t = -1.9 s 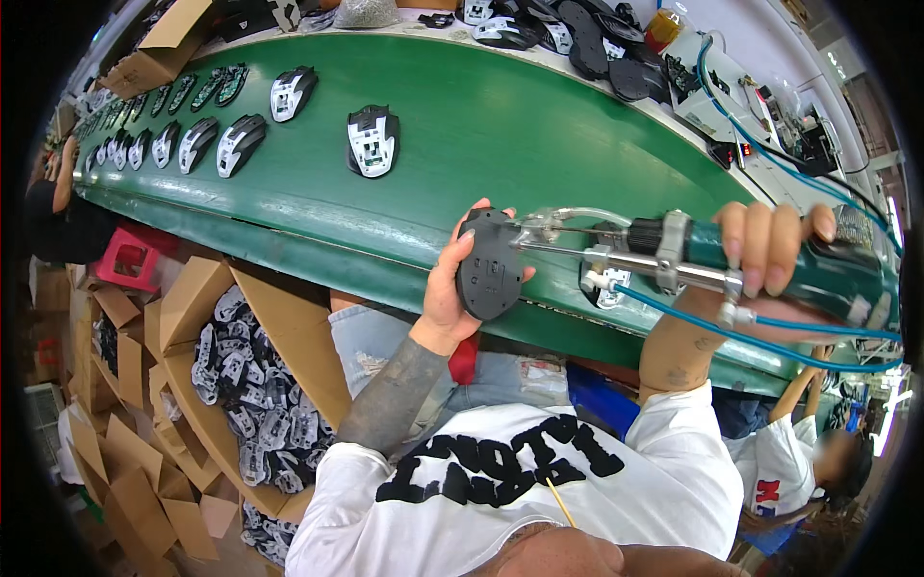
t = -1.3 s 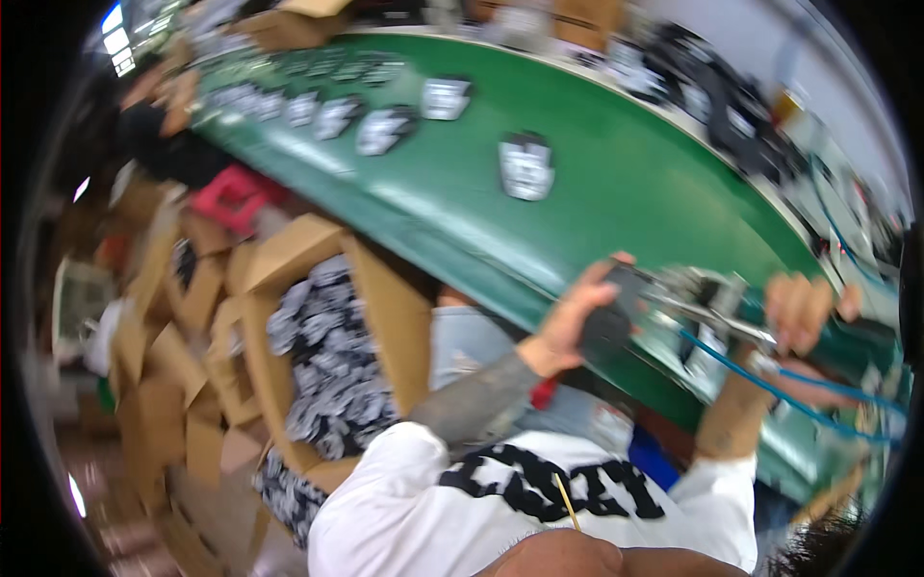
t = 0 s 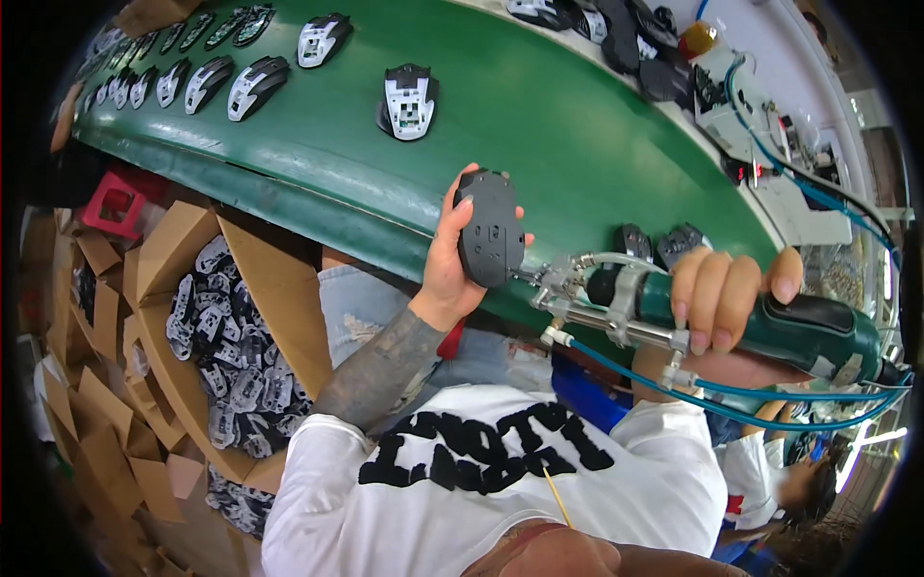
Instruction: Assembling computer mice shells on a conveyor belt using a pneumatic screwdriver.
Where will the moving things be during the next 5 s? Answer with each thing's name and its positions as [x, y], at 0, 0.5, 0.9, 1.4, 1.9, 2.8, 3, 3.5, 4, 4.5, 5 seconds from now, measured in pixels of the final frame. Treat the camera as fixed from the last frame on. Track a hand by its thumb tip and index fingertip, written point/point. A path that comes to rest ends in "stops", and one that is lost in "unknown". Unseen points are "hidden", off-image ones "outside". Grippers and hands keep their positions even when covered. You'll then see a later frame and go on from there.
green pneumatic screwdriver: [707, 310] [712, 327] [707, 321] [784, 309] [742, 267] [756, 279] [755, 281] [764, 288] [733, 269] [728, 256] [727, 329]
black and silver mouse: [488, 228] [494, 234] [500, 228] [565, 184] stops
black and silver mouse: [409, 102] [409, 102] [409, 102] [436, 110] [503, 243] [502, 244] [513, 247] [506, 248] [515, 251] [517, 258] [501, 236]
left hand: [467, 203]/[480, 168] [471, 207]/[483, 172] [480, 198]/[486, 170] [463, 130]/[441, 87] [474, 219]/[498, 178] [490, 208]/[511, 178] [501, 211]/[521, 181] [491, 215]/[514, 186] [499, 220]/[523, 189] [508, 225]/[530, 196] [476, 206]/[499, 180]
right hand: [823, 382]/[788, 301] [832, 380]/[811, 316] [832, 382]/[787, 307] [866, 369]/[838, 258] [837, 339]/[818, 244] [832, 382]/[839, 279] [830, 380]/[829, 284] [843, 383]/[841, 284] [838, 360]/[825, 262] [827, 345]/[808, 248] [805, 384]/[798, 321]

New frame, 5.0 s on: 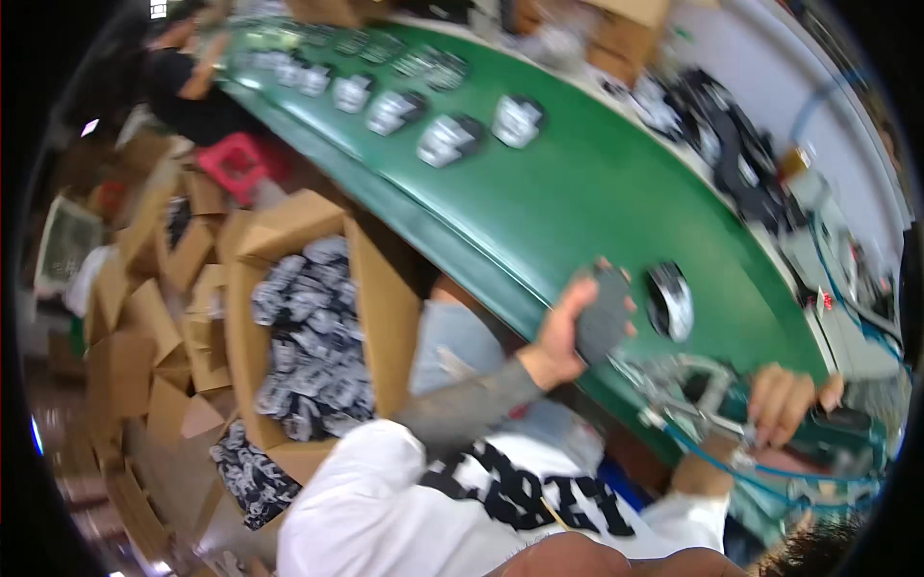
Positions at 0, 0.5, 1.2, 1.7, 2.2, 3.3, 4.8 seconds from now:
green pneumatic screwdriver: [765, 411] [752, 418] [785, 434] [787, 433] [752, 414] [806, 361] [798, 397]
black and silver mouse: [601, 313] [598, 317] [602, 312] [601, 314] [609, 298] [625, 266] [625, 266]
black and silver mouse: [517, 120] [517, 120] [517, 120] [517, 120] [517, 120] [546, 138] [602, 325]
right hand: [822, 465]/[822, 405] [836, 469]/[829, 400] [859, 481]/[863, 425] [857, 478]/[864, 425] [843, 464]/[835, 396] [844, 397]/[828, 302] [852, 418]/[878, 375]

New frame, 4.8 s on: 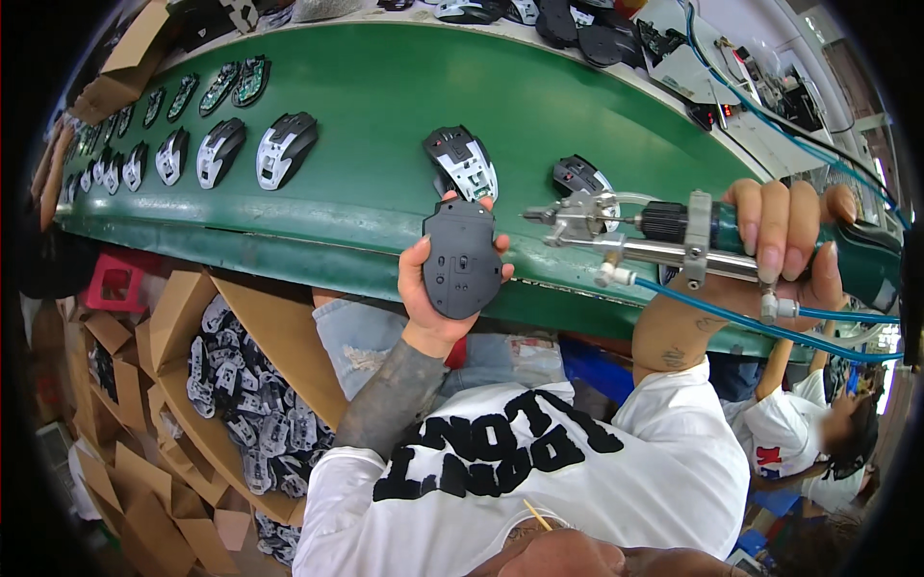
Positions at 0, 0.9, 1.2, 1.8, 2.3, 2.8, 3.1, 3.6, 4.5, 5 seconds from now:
green pneumatic screwdriver: [744, 238] [783, 218] stops
black and silver mouse: [462, 163] [462, 163] [462, 163] [462, 163] [462, 163] [462, 163] [462, 163] [462, 163] [462, 163] [516, 175]
black and silver mouse: [462, 258] [456, 319] [580, 369] [622, 369] [616, 372] [609, 384] [610, 386] [598, 408] outside hidden
left hand: [418, 239]/[452, 192] [491, 353]/[429, 260] [566, 424]/[576, 334] [609, 397]/[625, 315] [607, 399]/[626, 332] [611, 401]/[623, 331] [601, 401]/[623, 331] [598, 413]/[625, 349] [343, 229]/[308, 188] [548, 197]/[510, 139]
right hand: [832, 258]/[851, 198] [466, 328]/[476, 266] [583, 362]/[578, 330] [640, 355]/[626, 358] [641, 357]/[629, 360] [645, 365]/[629, 364] [638, 380]/[618, 377] [632, 385]/[618, 383] [585, 42]/[536, 61] [673, 437]/[668, 375]

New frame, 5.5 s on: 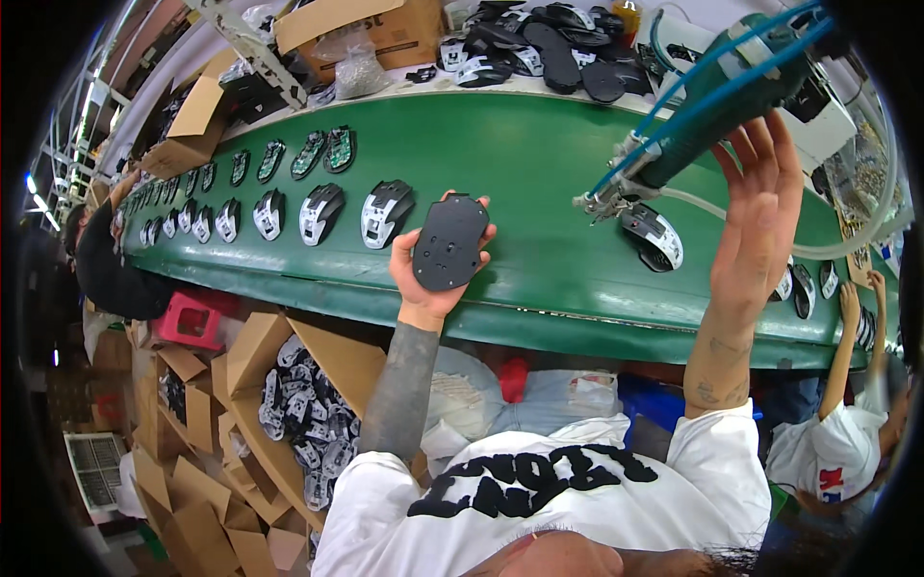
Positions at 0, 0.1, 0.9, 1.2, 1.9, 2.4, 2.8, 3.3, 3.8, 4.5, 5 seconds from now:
green pneumatic screwdriver: [707, 115] [699, 106] [705, 175] [713, 195] [730, 200] [721, 202] [710, 197] [710, 194] [700, 187] [714, 198] [711, 191]
black and silver mouse: [449, 242] [464, 234] [421, 249] [559, 212] stops
black and silver mouse shell: [385, 212] [385, 212] [385, 212] [335, 208] [348, 137] [382, 197] stops
black and silver mouse shell: [321, 212] [321, 212] [321, 212] [321, 212] [321, 212] [321, 212] [292, 215] [322, 148] [349, 170] stops
black and silver mouse shell: [269, 213] [269, 213] [269, 213] [269, 213] [269, 213] [269, 213] [269, 213] [269, 213] [269, 213] [285, 148] [291, 153]
left hand: [417, 229]/[454, 188] [472, 220]/[473, 189] [391, 227]/[416, 200] [351, 218]/[338, 191] [365, 144]/[337, 123] [405, 168]/[394, 146] [326, 204]/[302, 183] [333, 161]/[313, 138] [320, 125]/[310, 116] [297, 154]/[282, 136] [302, 164]/[291, 143]
right hand: [772, 190]/[777, 115] [773, 170]/[765, 105] [842, 222]/[675, 85] [827, 216]/[703, 124] [805, 211]/[733, 137] [818, 207]/[720, 125] [796, 205]/[700, 117] [794, 198]/[707, 119] [775, 190]/[705, 122] [727, 209]/[736, 141] [724, 178]/[727, 134]

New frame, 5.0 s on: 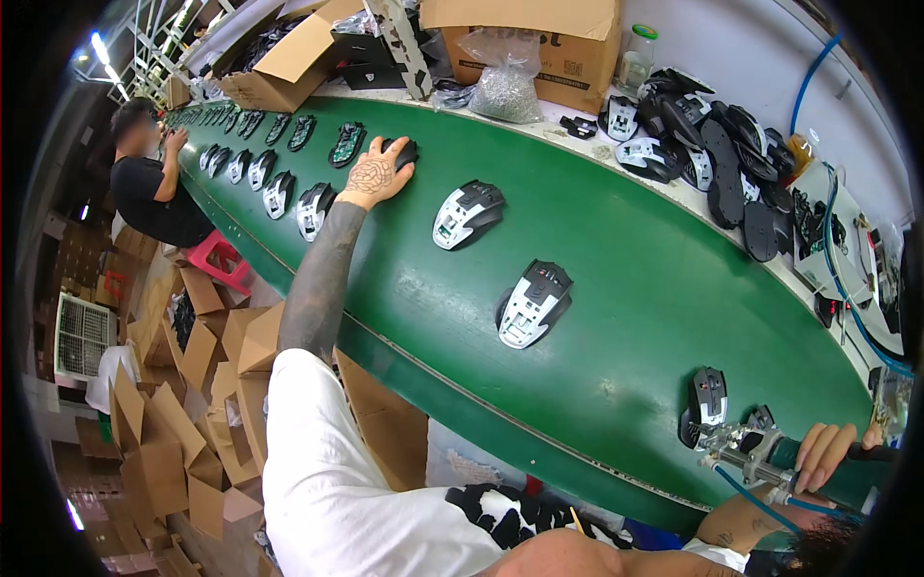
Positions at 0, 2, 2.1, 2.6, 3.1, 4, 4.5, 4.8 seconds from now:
green pneumatic screwdriver: [823, 469] hidden [835, 456] [800, 493] [784, 478] [795, 490] [790, 489] [769, 487]
black and silver mouse shell: [534, 303] [534, 303] [534, 303] [568, 406] [591, 445] [592, 441] [593, 448] [593, 452]
black and silver mouse shell: [399, 153] [419, 201] stops
black and silver mouse shell: [315, 211] [342, 192] [350, 190] stops
left hand: [407, 170]/[402, 139] [362, 146]/[346, 137] [374, 123]/[361, 117] [564, 372]/[584, 340] [576, 414]/[603, 374] [578, 408]/[605, 371] [584, 416]/[609, 377] [586, 420]/[610, 379]

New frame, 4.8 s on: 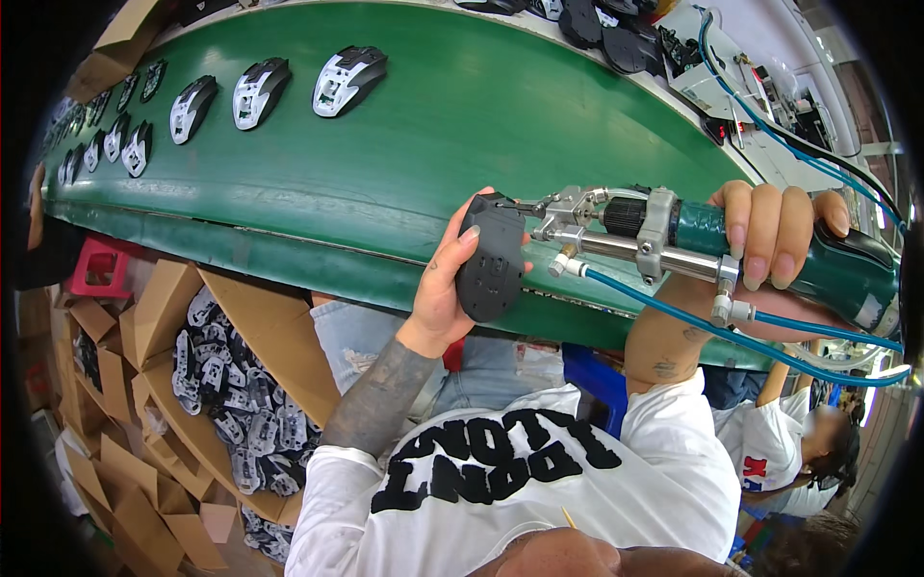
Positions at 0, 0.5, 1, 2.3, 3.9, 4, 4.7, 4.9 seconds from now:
green pneumatic screwdriver: [729, 239] [766, 279] [708, 317] [680, 320] [727, 227] [725, 226] [760, 249] [729, 228]
black and silver mouse shell: [489, 257] [472, 249] [471, 248] [469, 242] [566, 217] stops
black and silver mouse shell: [349, 81] [349, 81] [349, 81] [349, 81] [487, 263] stops
left hand: [472, 230]/[488, 189] [450, 224]/[461, 178] [441, 223]/[451, 178] [440, 217]/[447, 181] [467, 248]/[480, 189] unknown
right hand: [851, 358]/[845, 231] [871, 382]/[887, 255] [798, 373]/[825, 315] [774, 386]/[798, 315] [809, 225]/[828, 183] [810, 225]/[828, 184] [849, 273]/[869, 236] [820, 237]/[844, 195]

